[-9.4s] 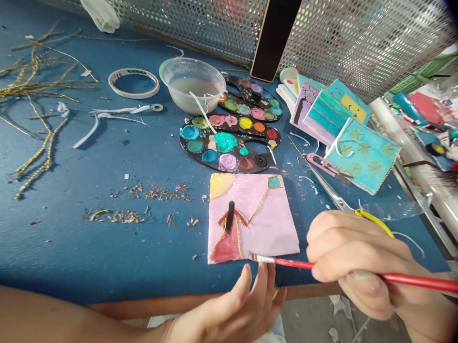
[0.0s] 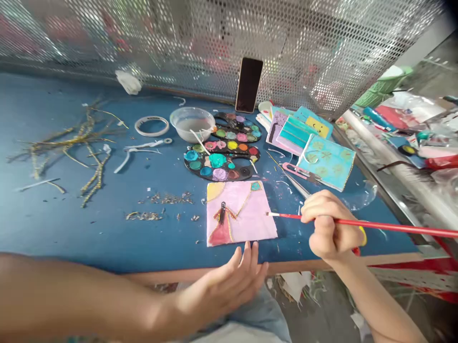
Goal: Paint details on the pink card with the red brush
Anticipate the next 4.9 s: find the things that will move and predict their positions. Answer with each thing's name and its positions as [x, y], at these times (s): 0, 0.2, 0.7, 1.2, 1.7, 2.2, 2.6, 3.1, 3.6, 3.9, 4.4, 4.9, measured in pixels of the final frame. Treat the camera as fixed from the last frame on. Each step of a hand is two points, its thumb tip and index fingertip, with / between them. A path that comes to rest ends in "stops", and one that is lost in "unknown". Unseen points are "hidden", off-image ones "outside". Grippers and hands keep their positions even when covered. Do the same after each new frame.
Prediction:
red paintbrush: [358, 223] [375, 231] [432, 273] [332, 129] [264, 104] [213, 91] [194, 110] [193, 108] [193, 114] [193, 114] [196, 108] [194, 107]
left hand: [249, 290]/[267, 265] [247, 290]/[266, 267] [212, 325]/[218, 311] [165, 127]/[150, 113] [176, 143]/[165, 127] [185, 151]/[178, 133] [186, 151]/[179, 134] unknown
right hand: [321, 217]/[306, 225] [315, 211]/[305, 218] [359, 249]/[334, 246] [318, 119]/[278, 137] [236, 107]/[237, 102] [195, 104]/[201, 95] [184, 122]/[186, 110] [182, 126]/[182, 112] [183, 127]/[183, 114] stops

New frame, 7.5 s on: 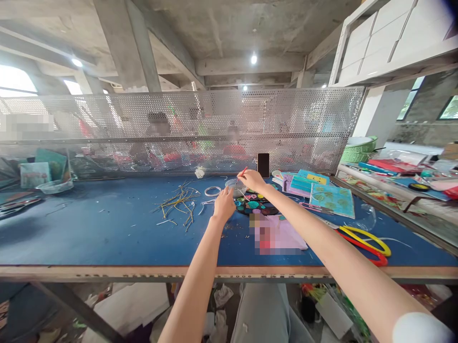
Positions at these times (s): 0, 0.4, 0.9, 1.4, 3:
red paintbrush: [240, 176] [240, 177] [240, 175] [237, 173] [252, 168]
right hand: [236, 182]/[237, 177] [236, 181]/[236, 176] [235, 181]/[236, 177] [232, 181]/[233, 176] [242, 174]/[243, 170]

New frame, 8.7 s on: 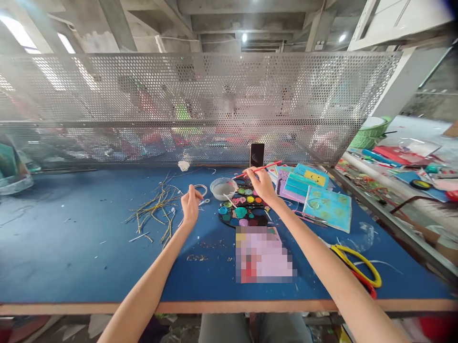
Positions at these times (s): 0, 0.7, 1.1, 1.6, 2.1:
red paintbrush: [256, 170] [286, 178] [264, 174] [261, 172] [262, 171]
left hand: [194, 184]/[200, 189] [208, 189]/[211, 196] [213, 192]/[215, 196] stops
right hand: [247, 168]/[242, 173] [279, 175]/[272, 180] [256, 173]/[253, 178] stops

